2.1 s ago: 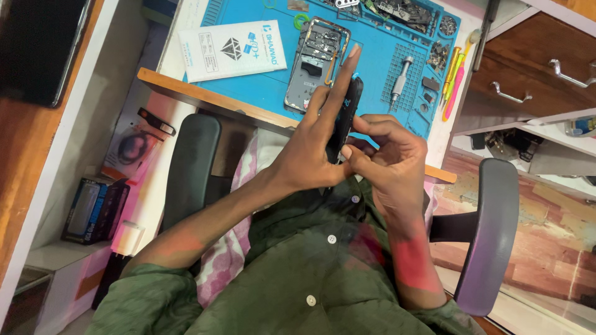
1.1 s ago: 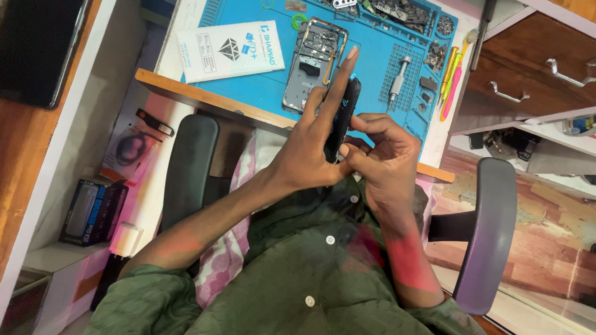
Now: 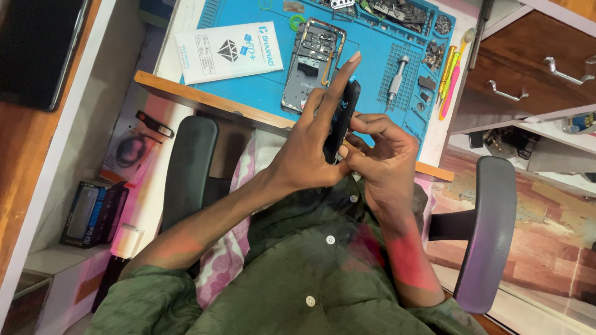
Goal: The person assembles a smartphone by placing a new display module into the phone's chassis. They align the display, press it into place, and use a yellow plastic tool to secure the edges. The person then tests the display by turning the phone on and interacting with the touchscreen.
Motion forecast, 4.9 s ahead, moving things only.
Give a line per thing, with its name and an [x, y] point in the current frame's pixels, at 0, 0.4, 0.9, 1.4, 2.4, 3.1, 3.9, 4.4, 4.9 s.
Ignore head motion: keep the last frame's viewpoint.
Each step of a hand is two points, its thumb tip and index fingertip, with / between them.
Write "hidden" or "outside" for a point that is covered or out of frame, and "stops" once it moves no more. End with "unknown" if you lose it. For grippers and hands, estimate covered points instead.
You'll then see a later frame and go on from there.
smartphone with printed display film: [341, 125] [341, 124] [341, 124] [341, 124] [331, 113] [333, 120] [339, 130] stops
yellow and pink toothbrush: [454, 74] [454, 74] [454, 74] [454, 74] [454, 74] [493, 78] [403, 122] [377, 149] [421, 100]
left hand: [357, 159]/[348, 69] [359, 159]/[348, 70] [359, 155]/[340, 68] [358, 155]/[348, 72] [354, 133]/[318, 48] [350, 145]/[347, 62] [351, 154]/[368, 81] [347, 158]/[368, 77] [341, 156]/[365, 76]
right hand: [345, 152]/[353, 130] [344, 150]/[355, 130] [346, 151]/[356, 129] [346, 150]/[357, 130] [469, 87]/[480, 73] [470, 110]/[458, 114] [411, 126]/[414, 120] [397, 144]/[391, 134] [425, 104]/[424, 107]

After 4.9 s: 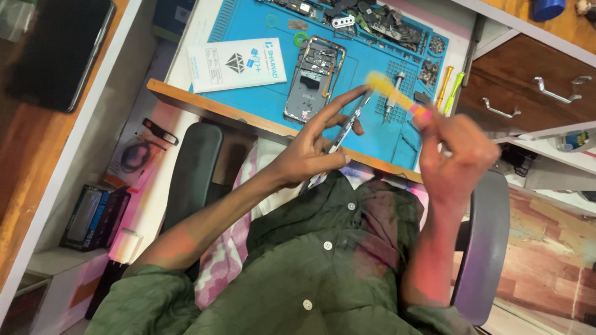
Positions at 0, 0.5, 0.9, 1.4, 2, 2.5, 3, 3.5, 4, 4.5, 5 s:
smartphone with printed display film: [342, 136] [337, 136] [342, 125] [340, 135] [328, 139] [335, 140] [337, 130] [336, 126] [345, 125] [380, 101] [347, 73]
yellow and pink toothbrush: [414, 109] [399, 113] [375, 144] [456, 87] [369, 143] [417, 94] [459, 85] [451, 93] stops
left hand: [341, 163]/[363, 87] [344, 161]/[355, 84] [342, 158]/[356, 80] [341, 161]/[360, 86] [305, 94]/[350, 82] [340, 110]/[357, 86] [334, 110]/[325, 70] [337, 107]/[320, 63] [332, 107]/[312, 59] [371, 115]/[372, 89] [340, 79]/[354, 52]
right hand: [420, 114]/[420, 116] [408, 116]/[410, 113] [385, 144]/[383, 132] [454, 99]/[441, 100] [382, 154]/[376, 137] [420, 110]/[425, 95] [459, 102]/[467, 83] [460, 98]/[467, 85] [351, 150]/[345, 138] [384, 130]/[376, 119] [340, 186]/[334, 196]

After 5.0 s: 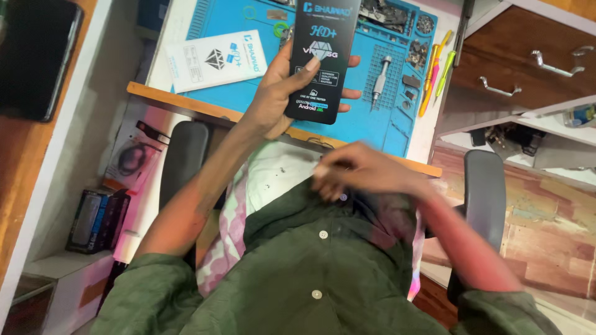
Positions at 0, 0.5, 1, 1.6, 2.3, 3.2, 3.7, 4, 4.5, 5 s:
smartphone with printed display film: [321, 56] [315, 57] [318, 55] [323, 54] [326, 63] [345, 86] [348, 84] [362, 80] [357, 83] [356, 84]
left hand: [313, 62]/[328, 35] [308, 63]/[321, 32] [310, 61]/[322, 29] [317, 66]/[330, 39] [318, 72]/[330, 46] [324, 76]/[340, 49] [327, 71]/[351, 55] [343, 68]/[370, 63] [336, 67]/[362, 63] [336, 67]/[363, 65]
right hand: [323, 172]/[321, 183] [270, 189]/[279, 177] [261, 206]/[270, 176] [274, 176]/[275, 159] [368, 105]/[355, 84] [352, 113]/[336, 104] [356, 109]/[340, 102] [360, 107]/[351, 90] [354, 112]/[348, 95] [355, 110]/[347, 97]

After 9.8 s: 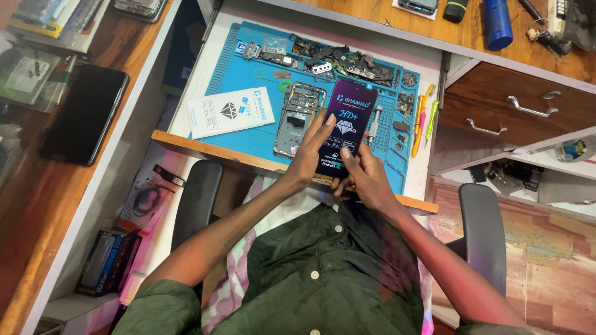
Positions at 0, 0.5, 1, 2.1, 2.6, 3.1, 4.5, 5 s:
right hand: [345, 150]/[337, 142] [344, 150]/[337, 141] [345, 150]/[337, 140] [344, 150]/[337, 142] [341, 153]/[338, 141] [340, 154]/[339, 141] [323, 178]/[336, 142] [323, 178]/[337, 143]

